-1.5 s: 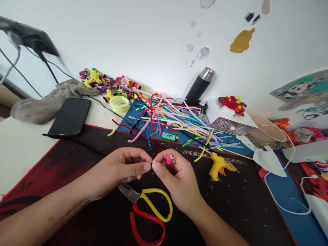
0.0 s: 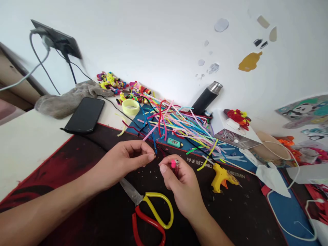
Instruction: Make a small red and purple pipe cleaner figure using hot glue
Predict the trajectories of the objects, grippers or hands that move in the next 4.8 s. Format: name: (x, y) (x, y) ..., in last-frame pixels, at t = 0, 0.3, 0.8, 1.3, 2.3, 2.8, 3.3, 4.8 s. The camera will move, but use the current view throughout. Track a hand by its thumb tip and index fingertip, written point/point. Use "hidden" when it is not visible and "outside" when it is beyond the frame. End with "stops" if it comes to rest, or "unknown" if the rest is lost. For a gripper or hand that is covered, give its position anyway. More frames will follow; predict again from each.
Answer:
left hand: (160, 156)/(152, 161) (162, 157)/(153, 164) (164, 167)/(156, 172) (162, 164)/(155, 170) (161, 165)/(155, 170) (159, 169)/(154, 172) (159, 170)/(154, 173) (158, 163)/(152, 167)

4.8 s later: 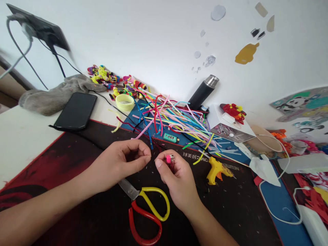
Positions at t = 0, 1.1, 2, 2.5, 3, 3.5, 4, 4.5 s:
pink lighter: (170, 159) (164, 162) (156, 168) (155, 169) (156, 164) (162, 162) (169, 159) (168, 161)
right hand: (155, 159)/(156, 164) (149, 159)/(159, 173) (145, 165)/(154, 177) (143, 166)/(154, 178) (148, 165)/(151, 176) (148, 159)/(155, 171) (154, 156)/(155, 158) (154, 158)/(155, 163)

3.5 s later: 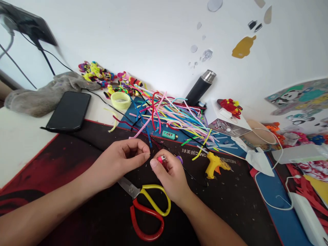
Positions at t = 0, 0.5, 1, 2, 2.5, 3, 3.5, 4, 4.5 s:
pink lighter: (162, 160) (169, 157) stops
left hand: (153, 155)/(148, 158) (155, 156)/(149, 160) (156, 159)/(150, 162) (156, 160)/(151, 164) (154, 158)/(149, 161) (154, 157)/(149, 160) (156, 160)/(150, 164) stops
right hand: (148, 158)/(155, 169) (154, 155)/(155, 157) (154, 156)/(155, 161) (156, 157)/(157, 162) (156, 155)/(157, 160) (155, 156)/(155, 159) (155, 159)/(157, 162) stops

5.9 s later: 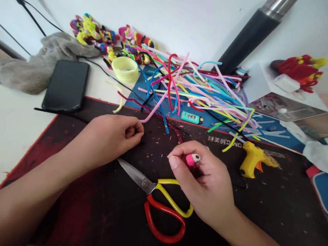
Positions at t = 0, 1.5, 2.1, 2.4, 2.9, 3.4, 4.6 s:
pink lighter: (193, 161) (153, 163) (153, 164) (161, 168) stops
yellow hot glue gun: (256, 158) (256, 158) (256, 158) (256, 158) (254, 157) (256, 161) (270, 153)
left hand: (140, 135)/(138, 137) (142, 124)/(139, 124) (138, 119)/(135, 120) (137, 120)/(135, 121) (136, 122)/(136, 123) (137, 126)/(139, 124) outside/(243, 188)
right hand: (173, 154)/(171, 161) (149, 165)/(146, 152) (150, 161)/(152, 152) (223, 161)/(219, 163) (241, 163)/(246, 153) (237, 163)/(235, 160) (243, 184)/(244, 175)

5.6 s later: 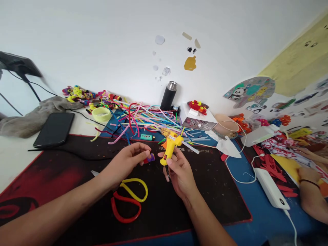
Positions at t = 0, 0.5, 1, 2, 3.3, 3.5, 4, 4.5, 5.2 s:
yellow hot glue gun: (171, 143) (173, 144) (172, 139) (151, 128) (153, 138) stops
red and purple pipe cleaner figure: (149, 159) (150, 159) (152, 162) (135, 141) (137, 145) stops
left hand: (157, 153)/(154, 153) (149, 162)/(152, 156) (154, 165)/(157, 159) (139, 146)/(140, 141) (137, 145)/(136, 139) (138, 146)/(137, 140) stops
right hand: (165, 158)/(167, 148) (174, 153)/(169, 153) (172, 143)/(168, 155) (147, 132)/(146, 150) (145, 141)/(147, 152) (143, 142)/(146, 152) stops

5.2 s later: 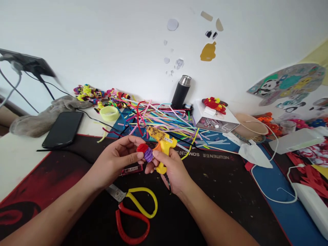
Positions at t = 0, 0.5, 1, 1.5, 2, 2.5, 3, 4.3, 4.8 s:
yellow hot glue gun: (163, 143) (163, 144) (168, 142) (167, 143) (171, 141) (165, 144) (169, 141) (172, 145) (164, 145)
red and purple pipe cleaner figure: (146, 152) (146, 152) (143, 149) (143, 148) (144, 148) (145, 150) (137, 145) (144, 150) (146, 156)
left hand: (148, 154)/(145, 147) (147, 154)/(148, 142) (145, 150)/(142, 143) (146, 153)/(142, 147) (145, 150)/(146, 139) (149, 152)/(150, 143) (143, 146)/(146, 138) (148, 153)/(148, 148) (155, 160)/(147, 155)
right hand: (152, 150)/(157, 162) (154, 149)/(156, 159) (151, 151)/(155, 156) (149, 152)/(151, 159) (158, 144)/(158, 154) (151, 150)/(151, 157) (155, 145)/(156, 156) (159, 144)/(157, 149) (150, 152)/(152, 154)

